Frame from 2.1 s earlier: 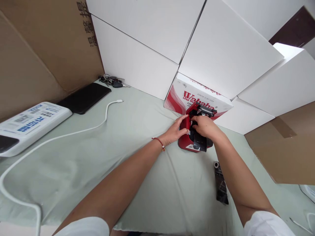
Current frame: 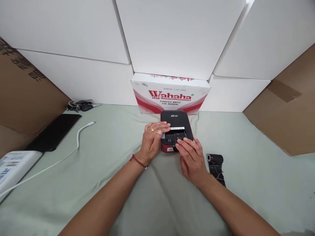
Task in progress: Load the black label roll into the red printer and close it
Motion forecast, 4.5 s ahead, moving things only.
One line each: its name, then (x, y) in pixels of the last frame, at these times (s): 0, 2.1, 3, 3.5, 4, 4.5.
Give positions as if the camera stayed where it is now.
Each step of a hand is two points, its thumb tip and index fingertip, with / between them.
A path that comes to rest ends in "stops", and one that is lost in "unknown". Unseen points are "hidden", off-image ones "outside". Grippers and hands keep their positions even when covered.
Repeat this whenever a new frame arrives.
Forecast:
red printer with black lid: (175, 131) (176, 133) (175, 129) stops
black label roll: (176, 138) (180, 138) (180, 138) (178, 140) (179, 140) (187, 143)
left hand: (163, 130)/(172, 131) (91, 126)/(63, 125) (169, 135)/(160, 114) (166, 135)/(163, 112) (165, 133)/(156, 111) (165, 135)/(163, 116)
right hand: (185, 155)/(176, 143) (195, 151)/(191, 135) (195, 144)/(192, 131) (187, 155)/(178, 154) (188, 156)/(179, 154) (186, 120)/(180, 120)

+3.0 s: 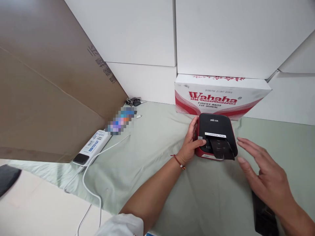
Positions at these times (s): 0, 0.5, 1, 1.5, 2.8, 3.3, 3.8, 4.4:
red printer with black lid: (216, 136) (216, 132) (216, 133) (214, 133) (211, 134) (211, 134) (208, 137) (208, 136)
black label roll: (221, 148) (216, 148) (217, 150) (250, 162) stops
black label roll: (263, 213) (263, 213) (263, 213) (263, 213) (263, 213) (280, 207) (218, 126) (212, 132)
left hand: (206, 141)/(198, 116) (204, 140)/(202, 115) (202, 137)/(193, 112) stops
right hand: (239, 159)/(236, 143) (224, 167)/(214, 163) (226, 168)/(215, 164) (231, 129)/(222, 127) (285, 184)/(280, 176) (273, 210)/(260, 198) (217, 129)/(212, 122) (212, 129)/(207, 124)

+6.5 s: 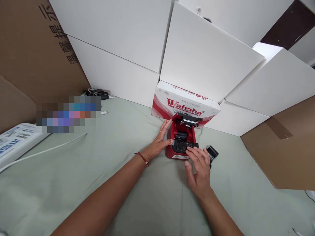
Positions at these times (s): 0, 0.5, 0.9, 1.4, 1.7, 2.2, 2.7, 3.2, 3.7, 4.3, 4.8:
black label roll: (212, 153) (212, 153) (212, 153) (209, 153) (209, 150) (225, 153) (182, 129) (180, 135) (183, 135) (184, 145) (183, 145)
black label roll: (181, 137) (183, 134) (208, 151) (193, 166) stops
left hand: (173, 140)/(171, 120) (174, 140)/(175, 122) (174, 139)/(175, 122) (173, 138)/(175, 122) (174, 137)/(175, 122) (175, 137)/(174, 121) (174, 137)/(173, 121) (174, 138)/(174, 121) (175, 124)/(174, 110) (170, 130)/(177, 134) (175, 139)/(177, 133)
right hand: (188, 161)/(185, 152) (183, 137)/(179, 132) (209, 152)/(207, 150) (213, 149)/(212, 145) (211, 149)/(211, 143) (225, 157)/(218, 152) (185, 132)/(182, 126) (191, 134)/(188, 131) (189, 161)/(188, 148) stops

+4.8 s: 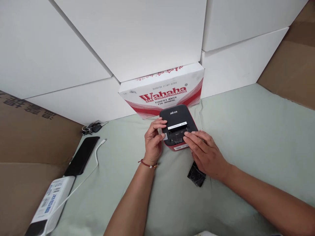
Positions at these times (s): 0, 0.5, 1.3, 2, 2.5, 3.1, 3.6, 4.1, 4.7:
black label roll: (178, 135) (176, 124) (209, 133) (234, 140) stops
black label roll: (197, 173) (197, 173) (197, 173) (197, 173) (179, 122) (172, 128) (177, 126) (181, 123) (181, 134)
left hand: (166, 134)/(166, 125) (169, 134)/(155, 113) (168, 133)/(164, 114) (167, 133)/(163, 114) (167, 132)/(163, 114) (168, 131)/(161, 113) (164, 130)/(159, 114) (153, 102)/(159, 102) (158, 133)/(170, 129)

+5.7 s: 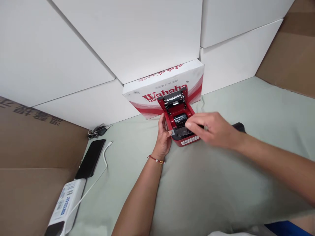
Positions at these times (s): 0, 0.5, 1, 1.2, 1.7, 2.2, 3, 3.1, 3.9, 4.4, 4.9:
black label roll: (238, 128) (238, 128) (238, 128) (238, 128) (227, 125) (180, 122) (176, 122) (176, 122) (183, 131) (182, 130) (181, 120)
black label roll: (180, 120) (180, 118) (215, 132) stops
left hand: (172, 131)/(166, 113) (172, 130)/(166, 113) (172, 130)/(166, 113) (172, 130)/(166, 114) (172, 131)/(166, 114) (172, 130)/(166, 113) (171, 130)/(166, 113) (170, 129)/(164, 113) (162, 124)/(174, 126) (171, 129)/(168, 117) unknown
right hand: (185, 125)/(186, 132) (178, 120)/(178, 117) (214, 131)/(214, 131) (228, 126)/(219, 122) (229, 127)/(218, 125) (181, 121)/(179, 119) (190, 144)/(182, 135) (190, 145)/(181, 135) (194, 143)/(181, 136) (194, 143)/(180, 136) (192, 146)/(182, 137)

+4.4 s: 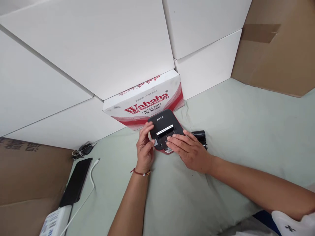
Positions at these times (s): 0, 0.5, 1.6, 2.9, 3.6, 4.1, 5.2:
black label roll: (166, 140) (163, 130) (182, 123) hidden (217, 128) stops
black label roll: (199, 136) (199, 136) (199, 136) (161, 125) (161, 132) (167, 128) (167, 140)
right hand: (180, 150)/(165, 146) (177, 153)/(166, 146) (182, 125)/(184, 123) (163, 127)/(163, 126) (181, 148)/(166, 145) stops

